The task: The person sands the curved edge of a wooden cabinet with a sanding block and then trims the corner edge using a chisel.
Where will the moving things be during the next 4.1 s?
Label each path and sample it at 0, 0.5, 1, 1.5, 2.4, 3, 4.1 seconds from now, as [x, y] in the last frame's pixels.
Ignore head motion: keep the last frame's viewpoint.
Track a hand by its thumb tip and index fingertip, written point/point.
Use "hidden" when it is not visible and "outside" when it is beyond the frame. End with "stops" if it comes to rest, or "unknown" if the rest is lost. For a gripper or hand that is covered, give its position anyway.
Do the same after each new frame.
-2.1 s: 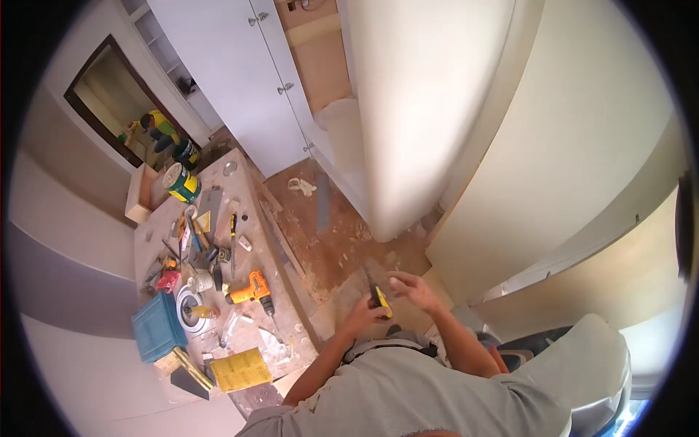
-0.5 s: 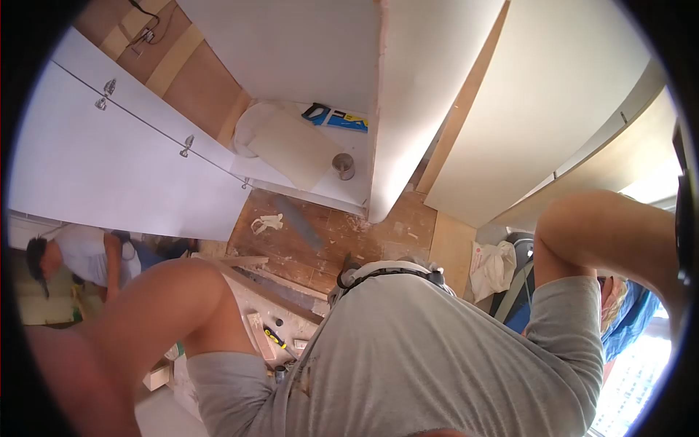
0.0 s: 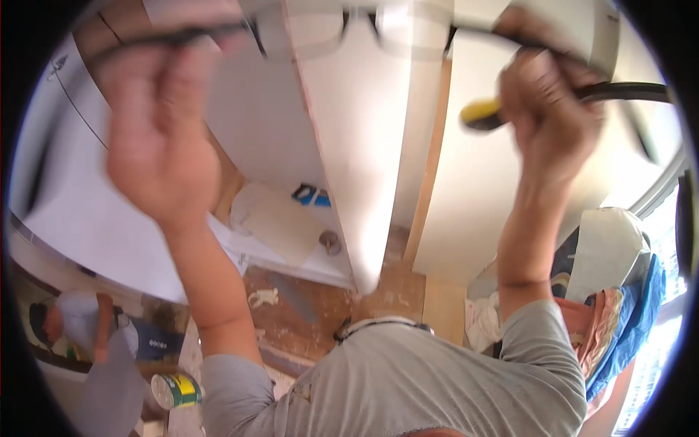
chisel with black and yellow handle: [568, 96] [580, 228] [574, 303] [395, 218] [397, 240] [326, 212] [301, 226]
left hand: [192, 53]/[208, 30] outside/[284, 404] outside [222, 97]/[213, 90] [273, 84]/[273, 84] [312, 187]/[314, 185] [293, 182]/[304, 193]
right hand: [535, 56]/[516, 35] [676, 274]/[646, 274] [650, 358]/[634, 341] [427, 172]/[410, 160] [408, 224]/[395, 223] [321, 209]/[326, 197] [305, 241]/[309, 230]

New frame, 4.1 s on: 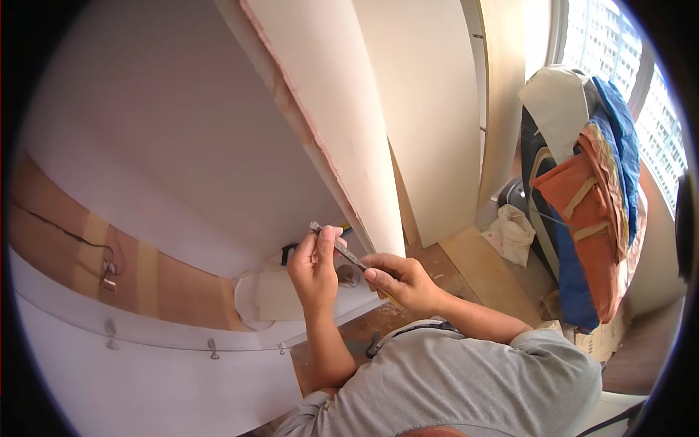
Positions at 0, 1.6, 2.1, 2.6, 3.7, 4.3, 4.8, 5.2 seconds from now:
chisel with black and yellow handle: [356, 262] hidden hidden [362, 238] [315, 7] [323, 40] [359, 51] [373, 50]

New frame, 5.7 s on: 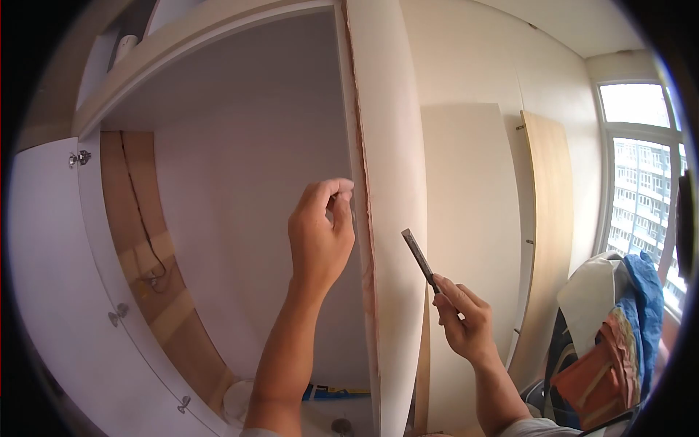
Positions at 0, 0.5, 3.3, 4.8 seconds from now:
chisel with black and yellow handle: [429, 276] [464, 332] hidden hidden
left hand: [340, 191]/[346, 187] [372, 208]/[369, 198] [374, 267]/[374, 255] [373, 335]/[377, 326]
right hand: [442, 295]/[437, 271] [471, 352]/[473, 332] unknown

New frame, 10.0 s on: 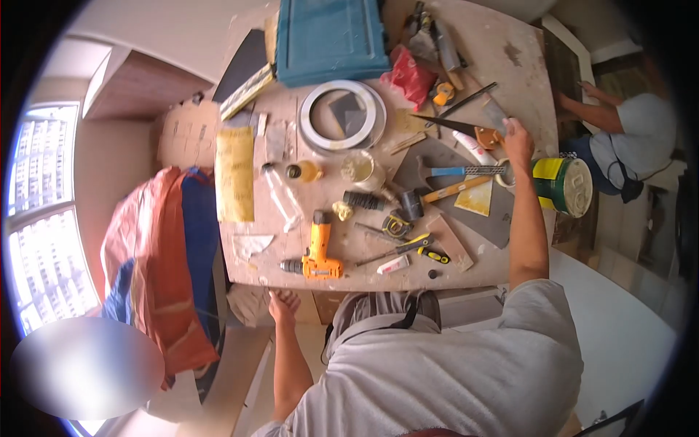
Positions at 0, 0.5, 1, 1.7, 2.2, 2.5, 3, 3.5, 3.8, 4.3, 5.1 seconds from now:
dark sandpaper sanding block: [346, 111] [346, 111] [346, 111] [346, 111] [343, 116] [346, 114] [346, 116] [347, 116] [306, 69] [328, 315] [297, 395]
small grey sandpaper piece: [495, 114] [487, 126] [486, 123] [486, 123] [486, 123] hidden hidden hidden hidden hidden hidden
left hand: [270, 288]/[280, 287] [263, 271]/[272, 268] [262, 275]/[275, 271] [262, 281]/[275, 276] [263, 282]/[276, 277] [264, 282]/[277, 277] [265, 283]/[277, 278] [260, 281]/[274, 276] [260, 281]/[272, 273] [257, 326]/[247, 319] [296, 414]/[298, 409]
right hand: [506, 117]/[509, 120] [503, 111]/[509, 110] [393, 123]/[405, 126] [360, 111]/[355, 110] [349, 126]/[347, 107] [354, 124]/[352, 107] [355, 119]/[336, 96] [348, 110]/[340, 100] [315, 77]/[323, 63] [341, 320]/[333, 324] [297, 409]/[280, 391]

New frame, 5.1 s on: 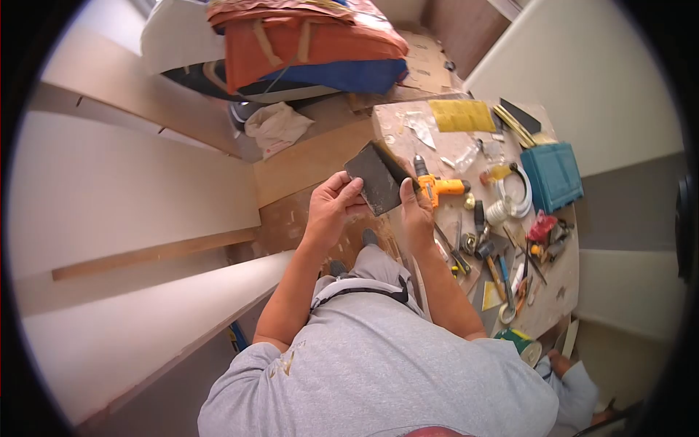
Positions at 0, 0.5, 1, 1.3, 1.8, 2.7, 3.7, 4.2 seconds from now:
dark sandpaper sanding block: [378, 178] [302, 189] [265, 258] [227, 298] [148, 373] [100, 387] [148, 366] [73, 392]
left hand: [357, 177]/[362, 180] [282, 195]/[282, 189] [254, 262]/[246, 253] [217, 333]/[189, 341] [153, 388]/[132, 394] [115, 394]/[86, 400] [150, 370]/[123, 369] unknown
right hand: [405, 178]/[399, 158] [325, 172]/[311, 143] [253, 254]/[250, 232] [220, 304]/[218, 279] [144, 388]/[137, 381] [104, 427]/[91, 422] [141, 388]/[132, 389] unknown

